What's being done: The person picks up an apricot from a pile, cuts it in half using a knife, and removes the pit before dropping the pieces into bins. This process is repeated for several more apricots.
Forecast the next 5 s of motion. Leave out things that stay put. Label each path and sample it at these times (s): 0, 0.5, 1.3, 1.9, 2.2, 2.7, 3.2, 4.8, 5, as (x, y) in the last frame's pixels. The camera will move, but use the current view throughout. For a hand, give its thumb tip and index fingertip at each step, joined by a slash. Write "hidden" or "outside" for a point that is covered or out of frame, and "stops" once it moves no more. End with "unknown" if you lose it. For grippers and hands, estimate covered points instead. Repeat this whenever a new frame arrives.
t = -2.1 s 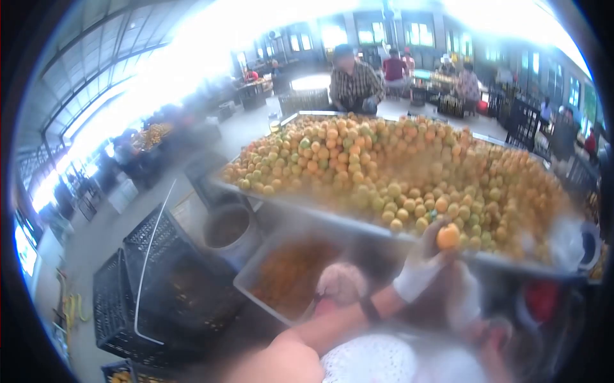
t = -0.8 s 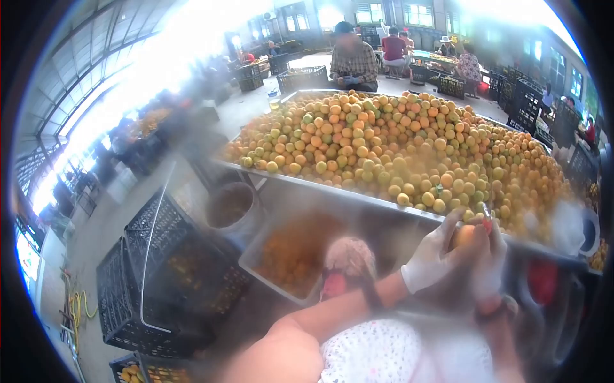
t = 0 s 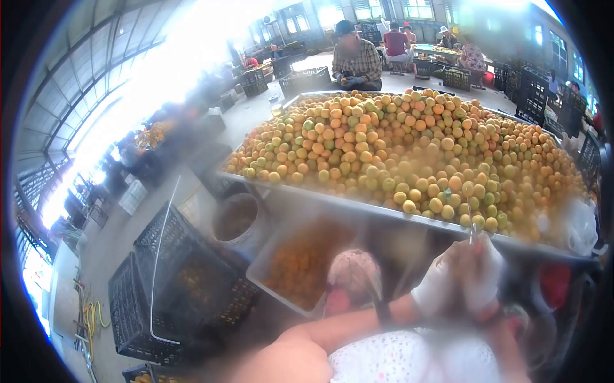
red-handled curved pitting knife: (473, 237) (489, 234) (492, 242) (494, 247) (510, 238) (478, 238) (464, 246) (527, 264) (525, 271)
orange apricot: hidden hidden (469, 270) (468, 265) (474, 259) (458, 266) (452, 258) (458, 265) (459, 270)
left hand: (453, 250)/(470, 242) (479, 268)/(485, 237) (464, 250)/(483, 257) (452, 250)/(470, 255) (447, 255)/(462, 253) (459, 260)/(464, 258) (441, 241)/(454, 244) (459, 285)/(471, 261) (467, 278)/(477, 253)
right hand: (469, 251)/(470, 250) (484, 241)/(478, 245) (463, 261)/(469, 261) (472, 258)/(475, 248) (494, 245)/(486, 238) (474, 244)/(462, 247) (452, 267)/(464, 248) (509, 265)/(492, 268) (512, 255)/(493, 275)

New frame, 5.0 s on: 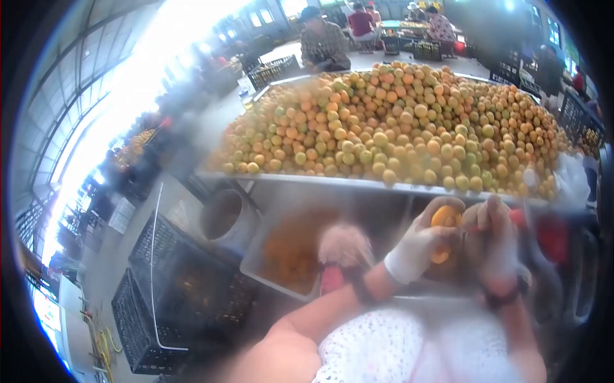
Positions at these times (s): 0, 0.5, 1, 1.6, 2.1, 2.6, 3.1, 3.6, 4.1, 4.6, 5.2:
red-handled curved pitting knife: (515, 218) (501, 216) (492, 223) (474, 243) (474, 224) (462, 214) (450, 222) hidden hidden hidden (433, 237)
orange apricot: (445, 226) (444, 227) (451, 231) (444, 226) (444, 219) (291, 200) hidden hidden hidden hidden hidden
left hand: (455, 232)/(461, 206) (457, 231)/(462, 207) (452, 245)/(465, 214) (452, 221)/(455, 220) (448, 219)/(449, 206) (292, 182)/(280, 173) (332, 135)/(326, 126) (331, 135)/(327, 130) (332, 136)/(328, 133) (339, 138)/(332, 135) (338, 138)/(330, 133)
right hand: (499, 203)/(482, 227) (483, 198)/(479, 221) (475, 212)/(473, 224) (458, 231)/(460, 212) (454, 215)/(456, 214) (447, 218)/(452, 216) (441, 234)/(444, 231) (438, 241)/(446, 239) (445, 247)/(444, 249) (435, 258)/(442, 253) (432, 247)/(438, 246)

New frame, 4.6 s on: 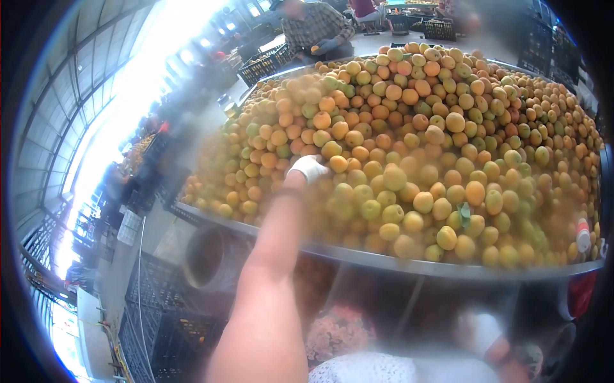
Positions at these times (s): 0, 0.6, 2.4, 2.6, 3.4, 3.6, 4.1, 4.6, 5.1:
red-handled curved pitting knife: hidden (452, 319) outside outside outside outside outside outside outside
left hand: (332, 171)/(323, 162) (330, 170)/(320, 161) outside outside unknown
right hand: (450, 336)/(461, 327) (448, 335)/(456, 330) outside outside unknown

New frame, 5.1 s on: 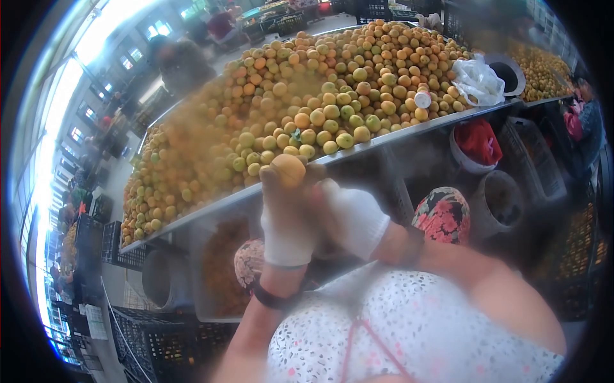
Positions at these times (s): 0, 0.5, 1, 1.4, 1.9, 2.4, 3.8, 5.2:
red-handled curved pitting knife: (315, 191) (318, 191) (327, 191) (312, 168) (292, 175) (300, 177) (341, 162) (392, 162)
orange apricot: (287, 170) (289, 169) (284, 176) (309, 198) (294, 198) (293, 214) (298, 220) hidden
left hand: (263, 173)/(300, 161) (276, 174)/(302, 170) (275, 179)/(295, 172) (315, 205)/(311, 174) (274, 186)/(299, 185) (290, 215)/(302, 199) (298, 224)/(297, 189) (327, 186)/(325, 182)
right hand: (311, 207)/(323, 196) (317, 206)/(323, 193) (320, 200)/(323, 194) (302, 180)/(301, 180) (283, 198)/(287, 181) (296, 192)/(295, 195) (332, 179)/(333, 176) (364, 150)/(359, 164)

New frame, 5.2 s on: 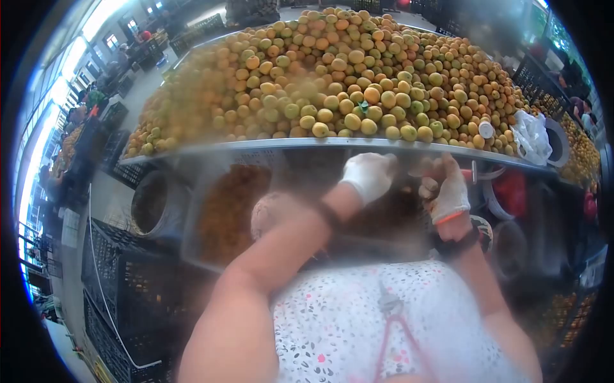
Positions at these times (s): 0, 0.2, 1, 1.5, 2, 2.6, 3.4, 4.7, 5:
red-handled curved pitting knife: (466, 175) (450, 168) (403, 164) (416, 182) (392, 164) (392, 177) (397, 160) (395, 177) hidden
orange apricot: hidden hidden hidden hidden (336, 145) (364, 165) (392, 162) (388, 147) (380, 148)
left hand: (392, 171)/(390, 166) (337, 150)/(331, 147) (242, 130)/(237, 120) (241, 118)/(236, 112) (333, 157)/(338, 131) (348, 153)/(367, 146) (395, 157)/(394, 151) (373, 138)/(392, 147) (355, 132)/(375, 131)
right hand: (445, 152)/(437, 163) (431, 153)/(419, 165) (384, 162)/(382, 174) (390, 183)/(392, 185) (390, 174)/(391, 175) (390, 193)/(395, 188) (396, 182)/(388, 187) (392, 187)/(396, 186) (388, 188)/(393, 179)

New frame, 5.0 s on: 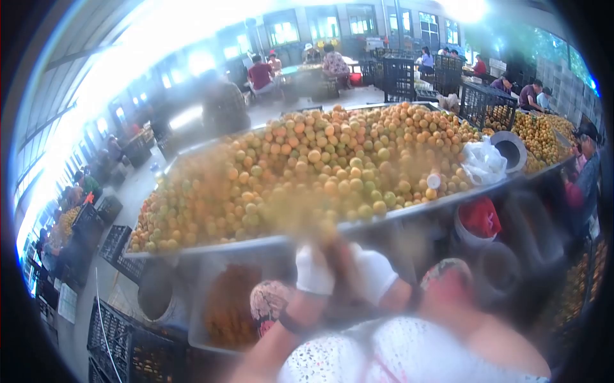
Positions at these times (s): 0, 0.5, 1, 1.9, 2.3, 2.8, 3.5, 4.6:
red-handled curved pitting knife: hidden hidden hidden (318, 240) (311, 255) (328, 233) (321, 254) (388, 240)
orange apricot: (324, 233) (317, 232) (314, 235) hidden hidden (320, 253) hidden (335, 259)
left hand: (303, 227)/(320, 222) (318, 238)/(322, 226) (297, 234)/(320, 236) (299, 248)/(322, 251) (306, 250)/(327, 258) (323, 249)/(324, 250) (304, 252)/(322, 251) (340, 260)/(339, 243)
right hand: (339, 258)/(344, 251) (333, 262)/(340, 259) (327, 261)/(331, 256) (313, 248)/(320, 244) (307, 260)/(318, 253) (323, 244)/(330, 244) (322, 265)/(322, 250) (356, 241)/(356, 243)

